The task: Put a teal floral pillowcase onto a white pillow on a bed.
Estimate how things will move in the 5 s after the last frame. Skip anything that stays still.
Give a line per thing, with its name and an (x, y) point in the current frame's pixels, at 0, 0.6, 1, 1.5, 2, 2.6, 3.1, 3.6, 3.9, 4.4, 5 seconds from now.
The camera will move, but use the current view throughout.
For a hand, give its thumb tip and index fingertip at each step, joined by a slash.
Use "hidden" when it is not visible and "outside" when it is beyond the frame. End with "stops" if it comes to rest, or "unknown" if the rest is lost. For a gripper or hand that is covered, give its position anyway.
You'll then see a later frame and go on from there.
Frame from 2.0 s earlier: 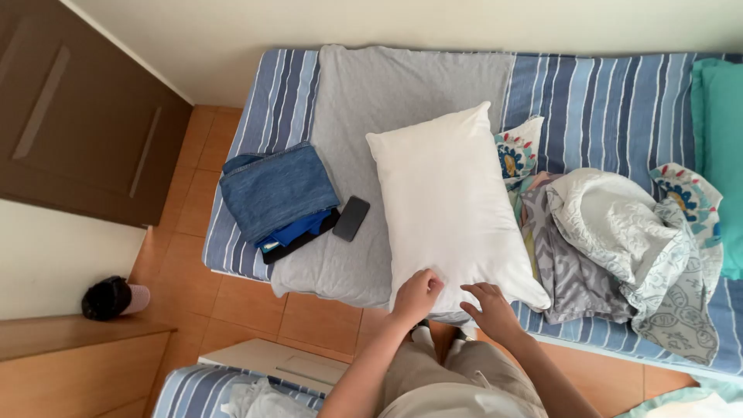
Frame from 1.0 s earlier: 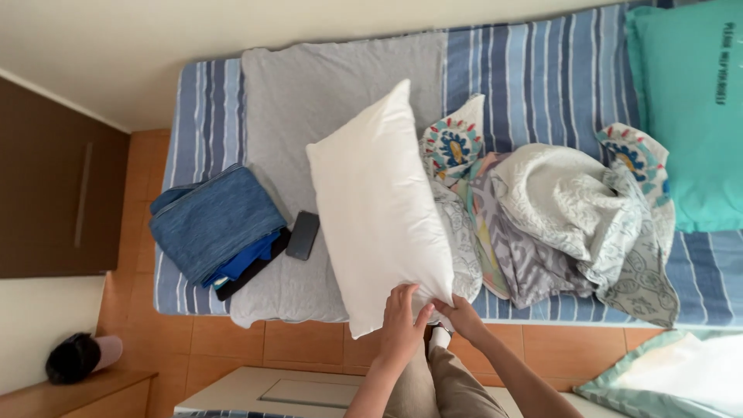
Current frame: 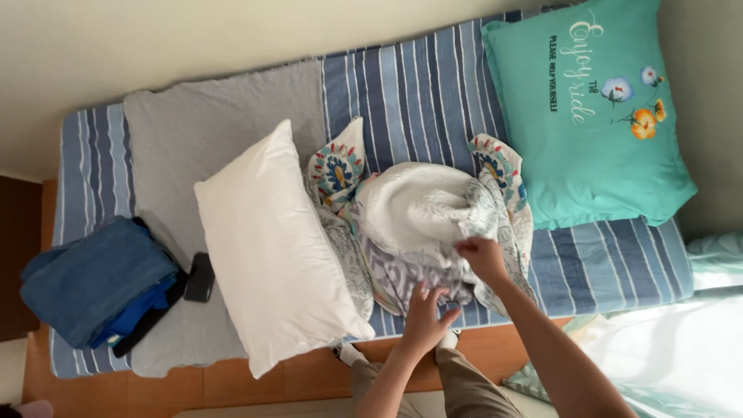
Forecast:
white pillow: (276, 250) (276, 250) (276, 250) (276, 250) (276, 250) (276, 250) (276, 250) (276, 250) (276, 250) (276, 250) (335, 249)
teal floral pillowcase: hidden (499, 234) (469, 213) (499, 344) (408, 344) (366, 370) (362, 379) (344, 370) (364, 335) (302, 346) (255, 353)
white patterned cloth with colorful motifs: (435, 211) (539, 138) (341, 295) stops
left hand: (460, 310)/(445, 290) (498, 157)/(466, 136) (477, 255)/(455, 244) (498, 298)/(470, 275) (359, 333)/(360, 325) (326, 352)/(301, 336) (329, 345)/(330, 340) (310, 346)/(259, 316) (280, 356)/(256, 336) (225, 321)/(237, 310) (193, 342)/(209, 323)
right hand: (460, 251)/(458, 245) (515, 201)/(515, 193) (504, 239)/(499, 238) (477, 279)/(471, 270) (463, 284)/(461, 278) (424, 274)/(416, 267) (398, 306)/(397, 284) (384, 293)/(377, 281) (457, 212)/(461, 216) (366, 275)/(373, 252) (377, 304)/(388, 307)

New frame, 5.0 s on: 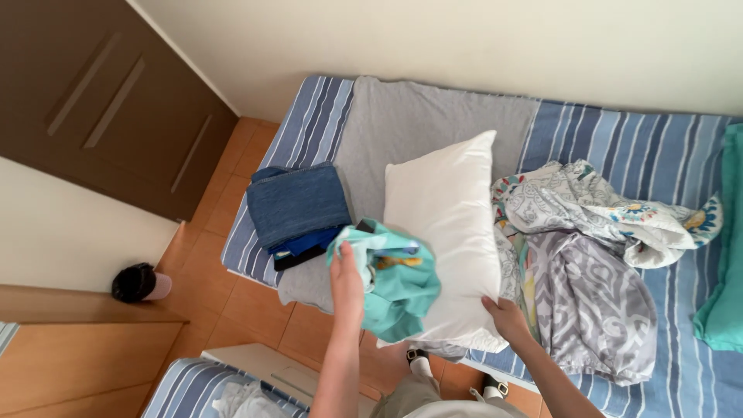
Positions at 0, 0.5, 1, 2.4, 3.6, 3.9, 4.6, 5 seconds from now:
white pillow: (449, 232) (475, 323) (487, 323) (422, 299) (417, 297) (410, 296) (431, 316) (434, 317)
teal floral pillowcase: (392, 279) (394, 242) (420, 248) (455, 236) (488, 240) (477, 239) (476, 252) (468, 253)
left hand: (346, 243)/(357, 236) (314, 209)/(346, 204) (500, 241)/(488, 239) (543, 237)/(520, 257) (536, 286)/(554, 266) (509, 274)/(525, 249) (425, 278)/(436, 261) (414, 248)/(421, 234)
right hand: (483, 299)/(489, 308) (586, 241)/(537, 231) (513, 266)/(500, 276) (555, 266)/(547, 270) (545, 291)/(560, 265) (530, 286)/(545, 274) (554, 293)/(560, 297) (504, 312)/(510, 300)

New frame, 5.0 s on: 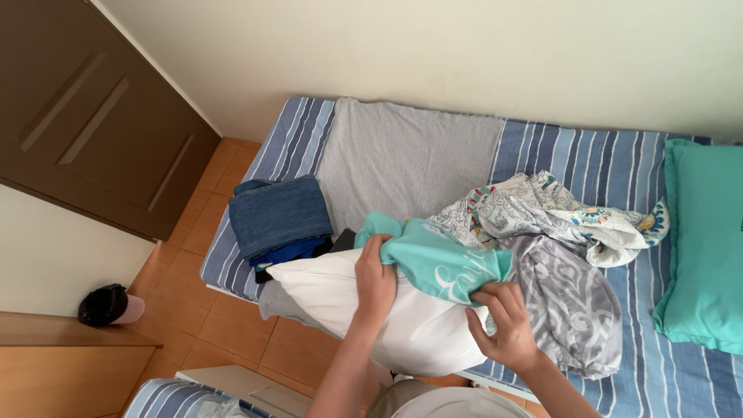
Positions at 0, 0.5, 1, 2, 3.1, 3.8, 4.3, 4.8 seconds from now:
white pillow: (406, 319) (405, 325) (406, 319) (446, 320) (451, 311) (455, 325) (438, 316) (450, 311)
teal floral pillowcase: (435, 255) (430, 261) (424, 257) (472, 245) (480, 225) (466, 247) (463, 241) (454, 241)
left hand: (386, 252)/(391, 239) (350, 264)/(363, 241) (327, 264)/(326, 249) (405, 295)/(419, 268) (433, 241)/(430, 227) (438, 300)/(434, 298) (388, 268)/(394, 228) (413, 281)/(420, 254)
right hand: (470, 310)/(474, 297) (468, 299)/(462, 287) (446, 290)/(455, 268) (451, 269)/(460, 258) (440, 268)/(456, 237) (437, 266)/(439, 232) (440, 288)/(448, 263) (495, 271)/(489, 260)

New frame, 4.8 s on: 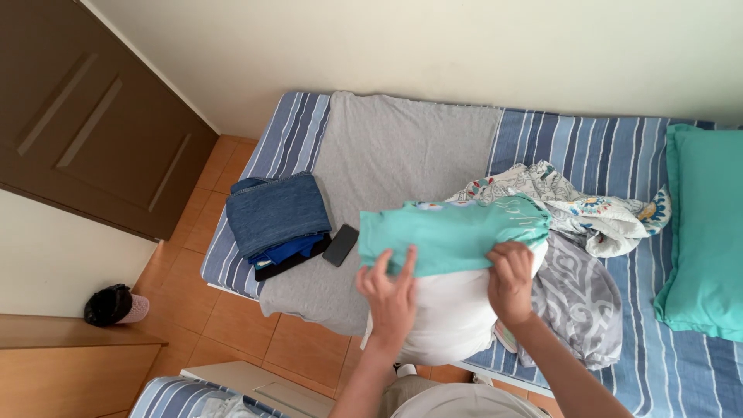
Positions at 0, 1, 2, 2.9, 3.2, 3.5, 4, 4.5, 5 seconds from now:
white pillow: (450, 308) (433, 328) (440, 328) (432, 318) (426, 322) (427, 321) (443, 327) (446, 317) (447, 322)
teal floral pillowcase: (453, 237) (444, 246) (431, 252) (450, 238) (454, 241) (468, 235) (463, 239) (461, 230) (445, 232)
left hand: (413, 278)/(419, 251) (411, 299)/(417, 284) (413, 316)/(408, 300) (367, 254)/(371, 247) (370, 251)/(373, 252) (400, 248)/(402, 235) (435, 271)/(431, 273) (433, 272)/(428, 274) (437, 284)/(434, 260)
right hand: (495, 265)/(488, 255) (448, 309)/(458, 300) (499, 262)/(488, 259) (496, 269)/(486, 277) (466, 284)/(470, 307) (430, 296)/(428, 272) (443, 280)/(442, 256) (463, 289)/(464, 271) (468, 271)/(454, 268)

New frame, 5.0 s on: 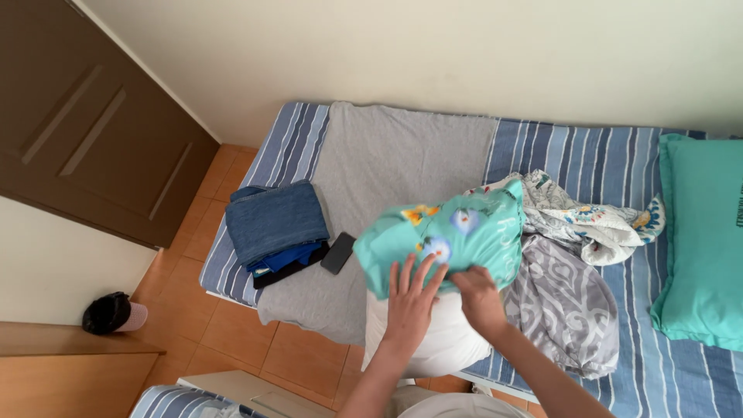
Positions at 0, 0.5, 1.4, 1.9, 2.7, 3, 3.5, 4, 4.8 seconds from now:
white pillow: (447, 331) (448, 331) (440, 344) (439, 338) (448, 347) (449, 355) (438, 349) (433, 352) (424, 354)
teal floral pillowcase: (443, 242) (428, 257) (425, 260) (423, 258) (421, 264) (413, 272) (359, 275) stops
left hand: (437, 293)/(433, 269) (423, 309)/(424, 294) (416, 314)/(420, 303) (415, 304)/(423, 294) (415, 328)/(421, 313) (411, 344)/(411, 331) (432, 290)/(412, 254) (405, 283)/(405, 272) (412, 287)/(400, 259)
right hand: (467, 281)/(453, 278) (488, 283)/(474, 262) (475, 305)/(462, 289) (464, 305)/(455, 296) (462, 310)/(464, 305) (484, 278)/(487, 263) (448, 288)/(452, 293) (453, 291)/(451, 304) (451, 285)/(442, 288)

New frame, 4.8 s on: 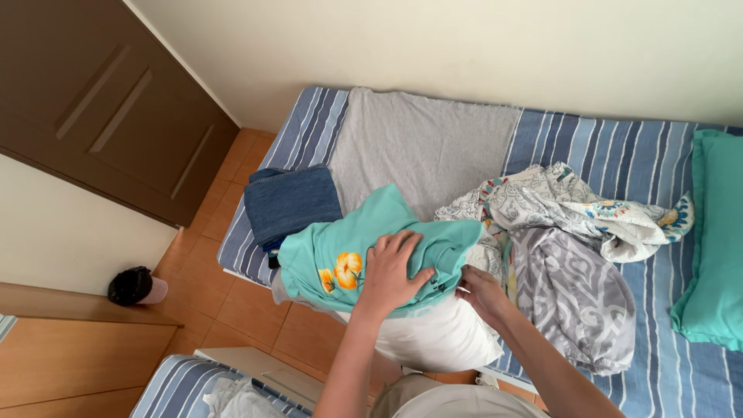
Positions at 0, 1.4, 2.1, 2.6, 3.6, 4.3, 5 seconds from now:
white pillow: (435, 333) (445, 347) (466, 317) (466, 301) (467, 332) (458, 315) (450, 323)
teal floral pillowcase: (371, 255) (382, 272) (465, 237) (497, 220) (520, 252) (533, 232) (535, 244)
left hand: (429, 266)/(418, 237) (428, 278)/(425, 268) (421, 238)/(406, 222) (399, 230)/(399, 238) (410, 262)/(431, 257) (427, 251)/(446, 243) (457, 235)/(445, 238)
right hand: (465, 268)/(457, 271) (474, 284)/(474, 270) (540, 259)/(542, 246) (551, 255)/(564, 248) (456, 263)/(467, 254) (471, 289)/(473, 279) (460, 309)/(476, 311)

